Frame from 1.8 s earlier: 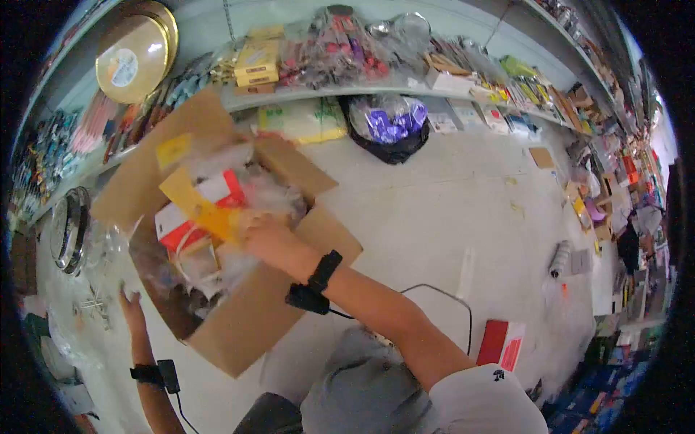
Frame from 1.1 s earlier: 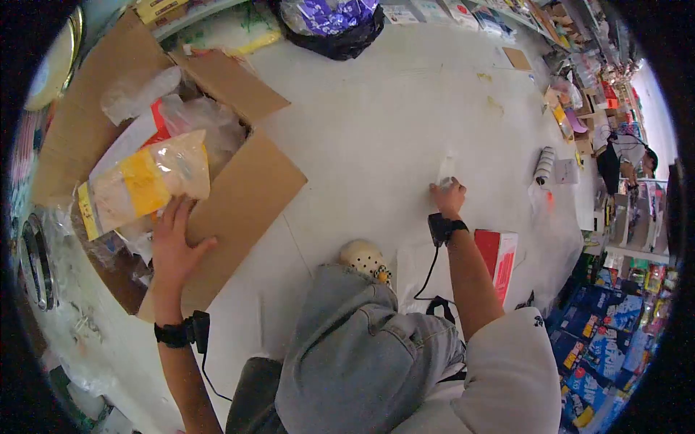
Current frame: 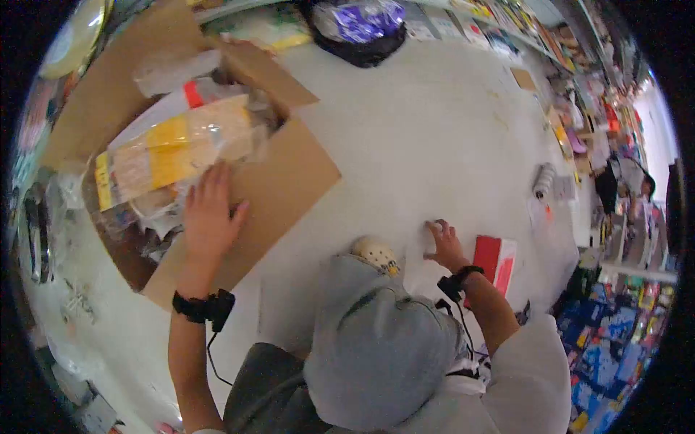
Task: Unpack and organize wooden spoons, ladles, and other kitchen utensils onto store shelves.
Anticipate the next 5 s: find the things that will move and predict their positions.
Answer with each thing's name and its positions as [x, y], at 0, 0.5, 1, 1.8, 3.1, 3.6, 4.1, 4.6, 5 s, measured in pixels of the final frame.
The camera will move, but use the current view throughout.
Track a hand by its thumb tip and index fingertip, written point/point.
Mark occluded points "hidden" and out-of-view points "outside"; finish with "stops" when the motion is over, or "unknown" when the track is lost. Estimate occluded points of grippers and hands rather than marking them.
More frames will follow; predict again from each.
open cardboard box: [185, 161] [185, 161] [185, 161] [191, 129] [230, 97] [282, 109] stops
white translucent wrapping sheet: [424, 271] [466, 152] [193, 109] [235, 115] stops
yellowish tape scrap: [493, 92] [493, 92] [493, 92] [493, 92] hidden [492, 83] [500, 109] [513, 110] [509, 133]
yellowish tape strip: [500, 114] [500, 114] [500, 114] [500, 114] [500, 114] [500, 114] [500, 114] [511, 120] [509, 141]
left hand: [245, 203]/[228, 163] [240, 199]/[224, 166] [180, 214]/[152, 183] [258, 180]/[234, 150] [277, 162]/[257, 143] [294, 173]/[268, 170] [305, 150]/[281, 154] [305, 149]/[279, 148] [270, 186]/[247, 181]
right hand: [429, 253]/[430, 223] [481, 111]/[478, 106] [201, 180]/[185, 171] [385, 47]/[378, 45] [477, 50]/[476, 37] [493, 85]/[489, 78] [501, 113]/[501, 110] [511, 114]/[514, 106] [508, 133]/[511, 129]

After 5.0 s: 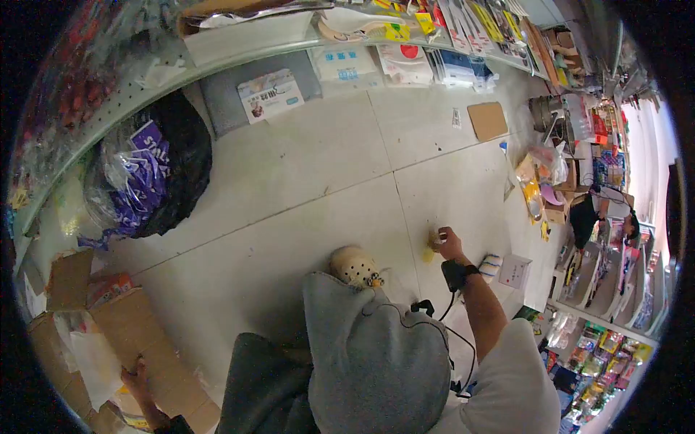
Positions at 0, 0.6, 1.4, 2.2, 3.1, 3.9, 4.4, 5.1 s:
open cardboard box: [111, 353] [106, 356] [116, 366] [169, 385] [212, 379] [212, 350] stops
yellowish tape scrap: [433, 237] [383, 263] [110, 357] outside hidden hidden hidden hidden
yellowish tape strip: [428, 253] [365, 275] [144, 321] [109, 319] hidden hidden hidden hidden
left hand: [138, 361]/[125, 354] [148, 362]/[135, 352] [132, 336]/[125, 334] [152, 353]/[138, 356] [267, 354]/[263, 351] [382, 198]/[373, 171] [409, 199]/[406, 168] [402, 202]/[394, 174]
right hand: [428, 242]/[439, 228] [425, 225]/[429, 222] [128, 318]/[115, 323] [93, 326]/[82, 310] [221, 353]/[210, 350] [476, 136]/[488, 119] [480, 142]/[480, 127] [494, 128]/[493, 121]

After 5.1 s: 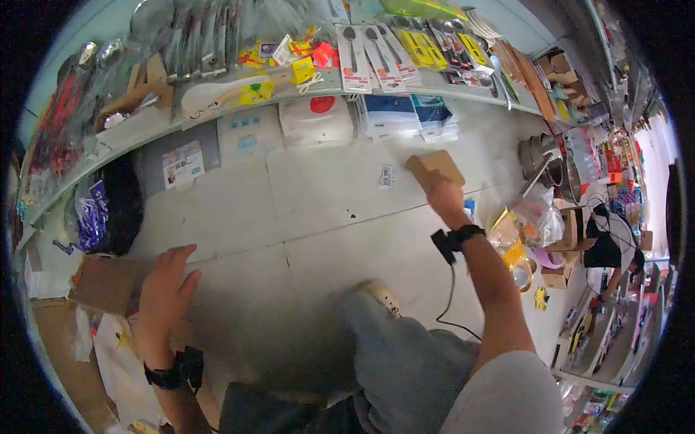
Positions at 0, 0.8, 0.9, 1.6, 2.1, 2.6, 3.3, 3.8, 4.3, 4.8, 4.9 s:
flat brown cardboard piece: [434, 171] [152, 213] [93, 230] [129, 352] [127, 340] [150, 341] hidden hidden hidden hidden hidden
small clear wrapper with barcode: [387, 176] [387, 176] [370, 177] [360, 180] [352, 187] [111, 292] hidden hidden hidden hidden hidden
yellow utensil package with grey patch: [510, 250] [510, 250] [510, 250] [510, 250] [510, 250] [510, 250] [510, 250] [506, 235] [491, 239] [495, 216] [505, 196]
yellow package of wooden ladles: hidden hidden hidden hidden hidden hidden hidden hidden hidden [499, 229] [510, 211]
left hand: [194, 272]/[190, 245] [117, 284]/[110, 269] [78, 307]/[71, 293] [131, 376]/[124, 370] [162, 357]/[142, 344] [188, 342]/[168, 329] [178, 322]/[161, 324] [39, 211]/[50, 213] [170, 89]/[173, 93] [342, 110]/[345, 108] [357, 143]/[360, 138]
right hand: [432, 184]/[433, 174] [376, 185]/[377, 162] [378, 190]/[379, 167] [367, 192]/[366, 177] [362, 191]/[363, 181] [144, 317]/[140, 308] [470, 236]/[471, 216] [505, 239]/[520, 221] [493, 241]/[496, 238] [503, 208]/[506, 204] [510, 179]/[508, 174]

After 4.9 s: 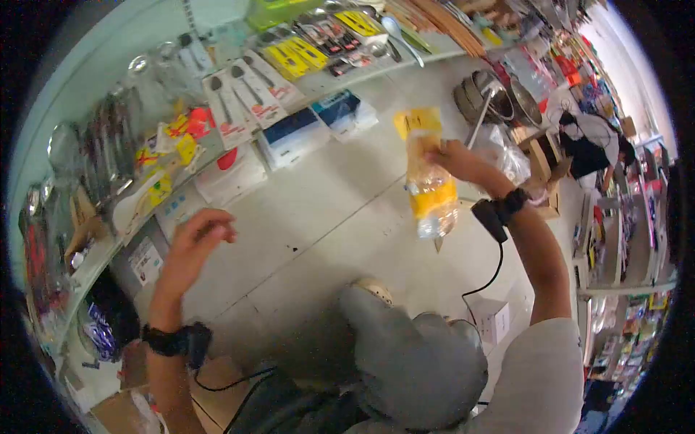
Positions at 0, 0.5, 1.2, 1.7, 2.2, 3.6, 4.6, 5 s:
yellow utensil package with grey patch: [428, 176] [248, 221] [283, 226] [289, 220] [296, 210] stops
yellow package of wooden ladles: [437, 193] [263, 259] [288, 244] [287, 252] [275, 269] [296, 270] [281, 266] [280, 277]
wooden ladle: [499, 204] [499, 204] [488, 205] [477, 174] [345, 179] [282, 264] [279, 283] [276, 288]
left hand: [220, 229]/[226, 218] [259, 266]/[259, 244] [277, 250]/[276, 240] [247, 244]/[243, 236] [219, 256]/[215, 247] [255, 289]/[244, 283] [246, 294]/[227, 273] [243, 289]/[222, 269]
right hand: [424, 158]/[424, 151] [239, 175]/[232, 184] [457, 205]/[461, 197] [464, 174]/[464, 170] [379, 115]/[390, 115] [322, 207]/[324, 211] [330, 271]/[325, 257] [338, 280]/[331, 267]

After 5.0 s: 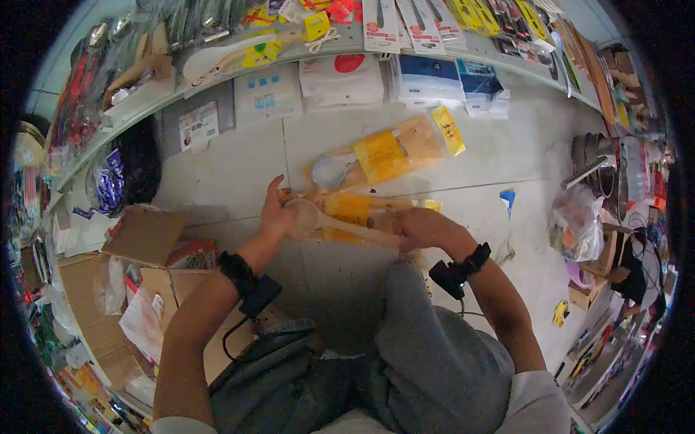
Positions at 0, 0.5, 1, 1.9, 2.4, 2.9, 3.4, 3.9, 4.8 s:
yellow package of wooden ladles: [353, 215] [348, 228] [352, 229] [348, 201] [340, 192] [325, 182] [338, 144] [331, 121] [315, 137]
wooden ladle: [342, 226] [340, 206] [340, 209] [335, 190] [322, 178] [317, 164] [343, 126] [354, 104] [326, 132]
left hand: [297, 205]/[284, 172] [297, 197]/[284, 179] [299, 193]/[291, 178] [294, 163]/[320, 120] [270, 147]/[287, 108] [260, 132]/[266, 91] [237, 110]/[244, 110] [343, 176]/[349, 159] [346, 168]/[352, 175]
right hand: [404, 249]/[404, 232] [397, 224]/[392, 199] [390, 222]/[391, 203] [362, 244]/[361, 220] [371, 233]/[366, 206] [369, 228]/[365, 205] [376, 208]/[372, 193] [363, 211]/[352, 195] [354, 227]/[355, 199]

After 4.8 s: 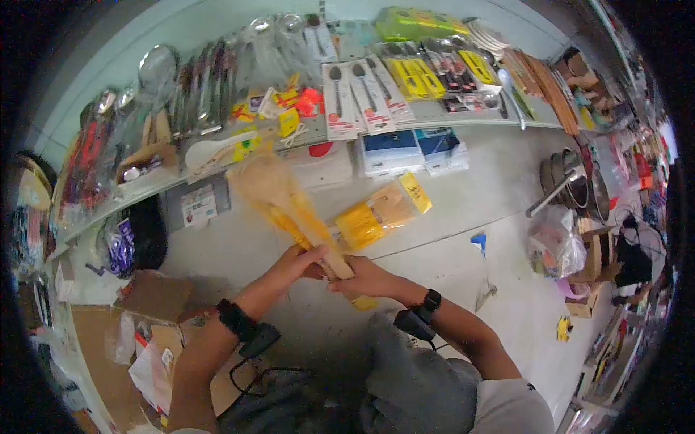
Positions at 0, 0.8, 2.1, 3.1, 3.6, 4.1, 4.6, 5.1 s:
yellow utensil package with grey patch: [367, 220] [370, 217] [329, 258] [347, 261] [347, 250] [347, 248] [349, 241] [352, 238]
yellow package of wooden ladles: [291, 220] [244, 219] [221, 206] [243, 186] [242, 179] [237, 179] [238, 174] [242, 173]
wooden ladle: [302, 214] [254, 214] [234, 199] [255, 181] [254, 176] [250, 176] [252, 173] [256, 170]
left hand: [318, 241]/[327, 246] [286, 231]/[284, 227] [263, 234]/[255, 233] [288, 221]/[277, 217] [286, 216]/[275, 213] [281, 213]/[272, 210] [283, 208]/[275, 208] [285, 207]/[276, 208]
right hand: [330, 286]/[331, 265] [347, 254]/[342, 231] [330, 249]/[343, 242] [367, 255]/[371, 249] [367, 247]/[371, 242] [366, 236]/[369, 231] [371, 231]/[376, 229] [375, 229]/[377, 227]

